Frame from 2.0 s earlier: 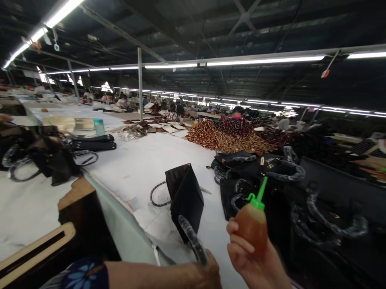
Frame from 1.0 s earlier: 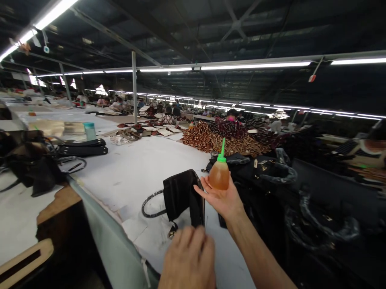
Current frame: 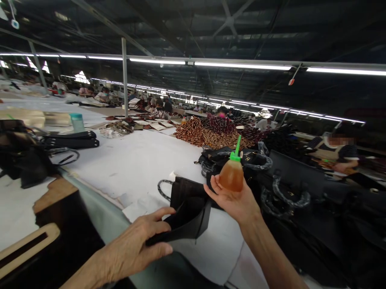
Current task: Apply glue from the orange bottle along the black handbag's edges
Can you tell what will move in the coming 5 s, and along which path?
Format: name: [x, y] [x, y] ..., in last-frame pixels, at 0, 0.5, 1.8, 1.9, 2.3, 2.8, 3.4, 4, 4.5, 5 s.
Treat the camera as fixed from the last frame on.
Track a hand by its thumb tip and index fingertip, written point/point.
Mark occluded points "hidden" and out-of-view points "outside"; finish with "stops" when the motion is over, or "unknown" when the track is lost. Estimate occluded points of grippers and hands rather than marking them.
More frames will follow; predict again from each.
orange glue bottle with green nozzle: [231, 175] [229, 173] [224, 174] [223, 175] [223, 175] [230, 194] [198, 235] [204, 239] [206, 244] [208, 254]
black handbag with wrapped handles: [186, 213] [186, 212] [180, 213] [181, 212] [179, 213] [166, 227] outside outside outside outside
left hand: [165, 246]/[171, 236] [193, 202]/[197, 194] [182, 203]/[165, 199] [184, 197]/[168, 198] [174, 193]/[174, 195] [170, 180]/[172, 182] [135, 253]/[141, 252] [139, 267]/[146, 265] [140, 271]/[144, 271] [141, 278]/[146, 280]
right hand: [235, 173]/[227, 174] [234, 171]/[225, 172] [229, 172]/[219, 173] [228, 171]/[218, 172] [229, 172]/[218, 173] [233, 188]/[220, 192] [198, 226]/[194, 225] [203, 234]/[207, 218] [208, 248]/[210, 221] [210, 261]/[213, 231]

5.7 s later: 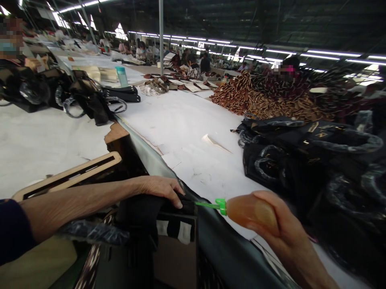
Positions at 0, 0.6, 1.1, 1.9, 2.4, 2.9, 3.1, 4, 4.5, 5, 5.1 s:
orange glue bottle with green nozzle: [247, 212] [247, 219] [249, 221] [253, 251] [250, 267] [246, 281] [246, 271] [246, 177] [236, 175] [233, 175] [233, 176]
black handbag with wrapped handles: [154, 242] [152, 245] [153, 252] [153, 261] [152, 265] [152, 265] [155, 256] [179, 162] [180, 159] [179, 165] [178, 167]
left hand: [180, 210]/[185, 212] [180, 209]/[185, 211] [184, 211]/[187, 213] [184, 210]/[186, 212] [185, 209]/[187, 212] [186, 210]/[186, 214] [186, 205]/[187, 207] [204, 146]/[202, 148] [205, 146]/[202, 147] [205, 150]/[204, 151] [205, 152]/[205, 152]
right hand: [249, 218]/[252, 197] [249, 223]/[251, 200] [250, 225]/[250, 203] [253, 253]/[251, 225] [252, 274]/[248, 243] outside/[241, 254] [248, 279]/[242, 243] [250, 172]/[245, 173] [237, 171]/[239, 168] [233, 173]/[237, 168] [233, 173]/[236, 168]

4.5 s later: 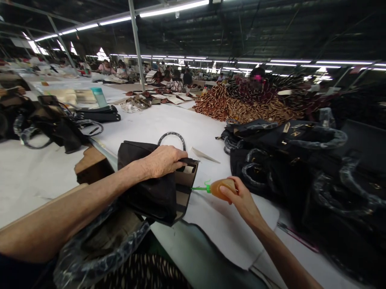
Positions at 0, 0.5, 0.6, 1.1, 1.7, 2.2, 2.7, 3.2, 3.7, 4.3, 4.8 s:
orange glue bottle with green nozzle: [223, 189] [220, 190] [219, 191] [219, 195] [219, 202] [219, 205] [220, 209] [218, 214] [215, 227] [214, 245] [215, 258]
black handbag with wrapped handles: [156, 184] [155, 191] [154, 195] [149, 207] [145, 220] [141, 229] [139, 233] [139, 235] [137, 236] stops
left hand: [183, 164]/[182, 165] [184, 169]/[183, 169] [184, 172]/[185, 171] [180, 180]/[182, 179] [175, 197]/[177, 195] [173, 203]/[177, 201] [172, 208]/[175, 206] [170, 210]/[176, 206] [171, 211]/[174, 208] stops
right hand: [222, 185]/[225, 180] [218, 189]/[222, 181] [218, 189]/[222, 181] [217, 193]/[221, 184] [218, 199]/[222, 191] [218, 203]/[220, 193] [219, 206]/[222, 197] [217, 210]/[220, 199] [214, 225]/[215, 209] [213, 243]/[214, 222] [213, 257]/[214, 233]

